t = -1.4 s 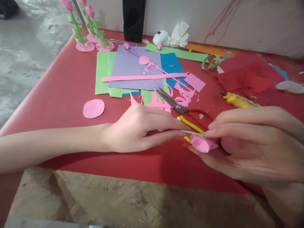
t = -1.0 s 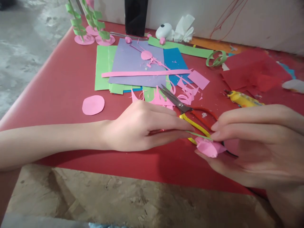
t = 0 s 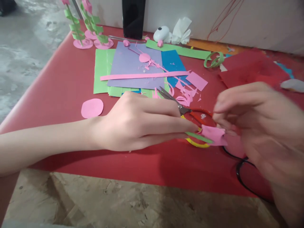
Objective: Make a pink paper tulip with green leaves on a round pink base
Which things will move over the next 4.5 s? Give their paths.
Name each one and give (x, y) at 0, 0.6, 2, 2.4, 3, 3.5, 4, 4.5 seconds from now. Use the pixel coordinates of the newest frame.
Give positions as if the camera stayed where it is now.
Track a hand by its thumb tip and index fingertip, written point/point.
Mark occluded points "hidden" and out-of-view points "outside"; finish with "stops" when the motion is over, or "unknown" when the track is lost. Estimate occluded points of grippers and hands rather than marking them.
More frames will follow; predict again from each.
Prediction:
pink paper tulip with green stem: (210, 136) (200, 133) (188, 138) (187, 137) (194, 124) (200, 125) (200, 124) (196, 105)
left hand: (187, 133)/(190, 138) (182, 130)/(177, 133) (211, 137)/(155, 143) (229, 121)/(160, 140) unknown
right hand: (230, 127)/(212, 115) (205, 131)/(183, 135) (179, 137)/(193, 153) (181, 136)/(192, 153) unknown

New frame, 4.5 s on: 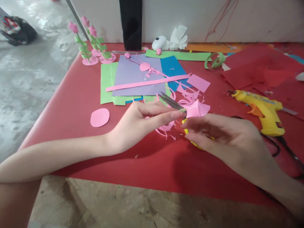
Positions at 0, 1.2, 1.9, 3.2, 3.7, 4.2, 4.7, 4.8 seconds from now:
pink paper tulip with green stem: (195, 110) (195, 99) (196, 112) (212, 92) (208, 93) (206, 93) (203, 95) (203, 95)
left hand: (182, 112)/(185, 128) (202, 83)/(193, 88) (193, 137)/(237, 75) unknown
right hand: (180, 133)/(181, 127) (191, 121)/(186, 125) (243, 126)/(236, 134) (260, 121)/(253, 125) (247, 127)/(251, 127) (244, 128)/(252, 127) stops

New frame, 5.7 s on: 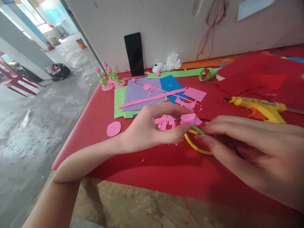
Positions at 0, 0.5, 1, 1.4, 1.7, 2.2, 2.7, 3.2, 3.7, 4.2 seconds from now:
pink paper tulip with green stem: (190, 122) (191, 123) (192, 122) (190, 124) (190, 124) (190, 124) (189, 125) (190, 123) (195, 112) (213, 101)
left hand: (193, 126)/(194, 121) (193, 128)/(195, 123) (196, 124)/(199, 121) (193, 126)/(194, 120) (193, 127)/(193, 122) (194, 129)/(196, 122) (192, 129)/(194, 124) (193, 122)/(197, 121) (176, 99)/(185, 108) (175, 99)/(178, 109)
right hand: (201, 132)/(203, 137) (206, 134)/(203, 142) (204, 135)/(204, 142) (202, 136)/(206, 144) (204, 135)/(207, 147) (202, 137)/(207, 147) (202, 137)/(205, 146) (200, 135)/(203, 143) (203, 122)/(204, 134) (213, 116)/(215, 122)

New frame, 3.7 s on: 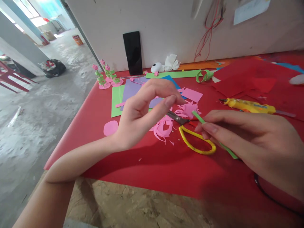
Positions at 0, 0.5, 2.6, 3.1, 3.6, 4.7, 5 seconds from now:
pink paper tulip with green stem: (192, 112) (209, 101) (192, 138) (189, 140) (189, 143) (186, 143) (186, 149)
left hand: (174, 98)/(183, 108) (173, 99)/(176, 109) (187, 139)/(186, 131) (187, 141)/(184, 135) (185, 138)/(185, 136) (184, 145)/(183, 137) (186, 149)/(186, 141)
right hand: (200, 122)/(200, 134) (209, 116)/(211, 122) unknown

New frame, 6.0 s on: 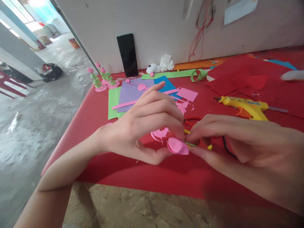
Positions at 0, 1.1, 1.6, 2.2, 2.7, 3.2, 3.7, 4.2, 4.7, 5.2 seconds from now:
pink paper tulip with green stem: (180, 146) (182, 124) (180, 126) (175, 120) (174, 122) (174, 119) (182, 101) (180, 107) (168, 105) (168, 106)
left hand: (183, 152)/(172, 139) (188, 137)/(194, 124) (181, 133)/(191, 125) (173, 127)/(186, 118) (174, 127)/(183, 120) (181, 133)/(188, 113) (186, 121)/(184, 117) (181, 119)/(183, 121) (173, 111)/(171, 117) (173, 113)/(170, 118)
right hand: (192, 142)/(191, 145) (194, 128)/(197, 129) unknown

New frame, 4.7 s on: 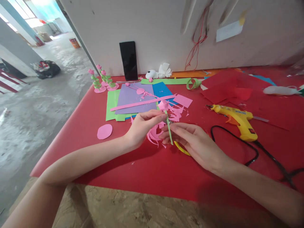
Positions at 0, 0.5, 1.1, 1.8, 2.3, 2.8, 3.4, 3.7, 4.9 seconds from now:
pink paper tulip with green stem: (165, 110) (165, 111) (167, 112) (171, 117) (168, 117) (167, 115) (168, 114) (168, 115) (173, 112)
left hand: (169, 115)/(167, 120) (169, 117)/(166, 121) (169, 116)/(166, 122) (172, 121)/(167, 127) (171, 121)/(168, 128) (172, 118)/(168, 126) (171, 120)/(167, 126) (171, 120)/(167, 126) (137, 103)/(139, 103)
right hand: (167, 127)/(162, 133) (162, 130)/(157, 134) (162, 129)/(158, 134) (164, 128)/(163, 133) (167, 128)/(163, 131) (164, 129)/(162, 131) (164, 127)/(162, 129) (164, 127)/(162, 129) (168, 120)/(168, 123)

